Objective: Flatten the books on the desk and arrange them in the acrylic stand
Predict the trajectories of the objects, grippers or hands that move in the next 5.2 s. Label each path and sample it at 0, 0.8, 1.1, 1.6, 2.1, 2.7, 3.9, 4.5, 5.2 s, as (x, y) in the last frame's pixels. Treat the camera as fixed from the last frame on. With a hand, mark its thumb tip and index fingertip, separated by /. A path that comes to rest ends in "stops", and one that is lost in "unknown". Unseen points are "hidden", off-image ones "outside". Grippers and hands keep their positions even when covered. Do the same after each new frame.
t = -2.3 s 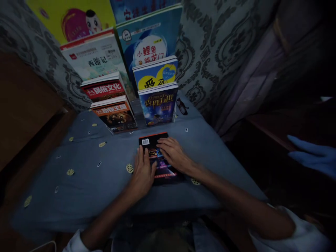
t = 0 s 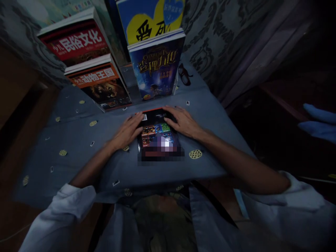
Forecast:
red-titled landmarks book (名胜典故): (158, 134) (157, 134) (156, 135) (158, 137) (163, 160) (157, 137) (157, 128) stops
left hand: (144, 130)/(148, 118) (140, 173)/(150, 160) (142, 171)/(150, 160) (155, 170)/(156, 151) (153, 183)/(159, 169) (128, 147)/(137, 143) (137, 122)/(141, 117) (140, 121)/(141, 112) (169, 126)/(175, 118)
right hand: (165, 119)/(160, 108) (164, 121)/(157, 114) (158, 155)/(148, 145) (174, 160)/(166, 143) (185, 180)/(169, 175) (180, 140)/(172, 135) (139, 122)/(132, 112) (168, 107)/(161, 101) (169, 104)/(161, 98)

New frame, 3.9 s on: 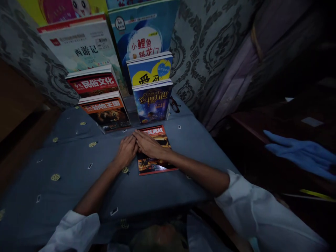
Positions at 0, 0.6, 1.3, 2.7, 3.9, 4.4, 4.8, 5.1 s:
left hand: (137, 143)/(139, 138) (139, 142)/(140, 134) (165, 147)/(170, 140) (136, 180)/(146, 166) (137, 182)/(146, 171) (136, 186)/(146, 173) (146, 194)/(155, 180) (146, 191)/(153, 182)
right hand: (138, 143)/(132, 134) (164, 130)/(157, 125) (164, 128)/(157, 122) (160, 134)/(155, 128) (138, 158)/(130, 152) (162, 172)/(153, 160) (163, 191)/(147, 180) (177, 187)/(163, 176)

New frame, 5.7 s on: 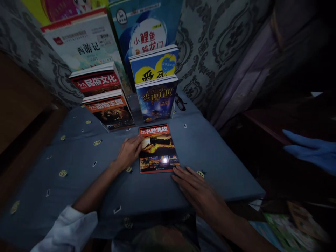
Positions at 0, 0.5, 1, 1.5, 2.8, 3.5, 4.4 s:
red-titled landmarks book (名胜典故): (158, 148) (157, 148) (160, 149) (159, 149) (166, 127) (158, 156) (158, 153)
left hand: (141, 144)/(146, 140) (141, 134)/(146, 132) (142, 134)/(146, 131) (141, 135)/(146, 131) (133, 136)/(138, 129) (142, 168)/(153, 164) (141, 158)/(145, 144)
right hand: (183, 186)/(169, 177) (172, 173)/(162, 167) (156, 136)/(152, 128) (163, 134)/(159, 127) (181, 129)/(173, 123) (141, 148)/(130, 142) (161, 139)/(152, 134)

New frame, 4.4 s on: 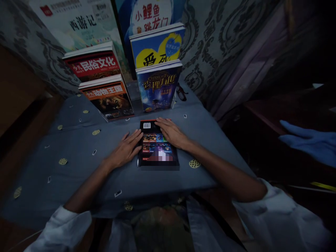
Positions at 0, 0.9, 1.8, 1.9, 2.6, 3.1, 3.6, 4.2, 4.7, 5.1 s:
red-titled landmarks book (名胜典故): (158, 142) (157, 141) (158, 142) (158, 142) (158, 143) (157, 146) (165, 185) (163, 152) (128, 131) (100, 94)
left hand: (141, 146)/(144, 134) (156, 130)/(156, 121) (172, 146)/(178, 136) (172, 154)/(180, 143) (141, 156)/(149, 146) (142, 163)/(145, 148) (140, 205)/(152, 191) unknown
right hand: (161, 128)/(152, 124) (169, 114)/(163, 111) (174, 109)/(165, 108) (174, 109)/(165, 109) (145, 159)/(139, 145) (169, 175)/(165, 156) (197, 213)/(181, 209) (189, 166)/(177, 151) (146, 130)/(142, 125) (121, 91)/(119, 93)

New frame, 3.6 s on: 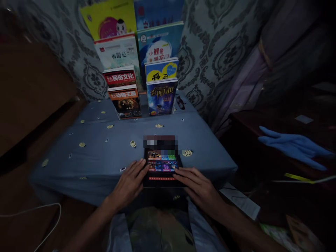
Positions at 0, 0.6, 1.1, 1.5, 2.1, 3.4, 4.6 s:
red-titled landmarks book (名胜典故): (161, 161) (161, 134) (143, 122) (127, 98) (130, 101) (131, 104) (129, 104)
right hand: (184, 182)/(171, 174) (179, 143)/(172, 137) (151, 119)/(148, 118) (137, 93)/(135, 95) (139, 99)/(137, 102) (135, 97)/(136, 88) (129, 81)/(135, 76)

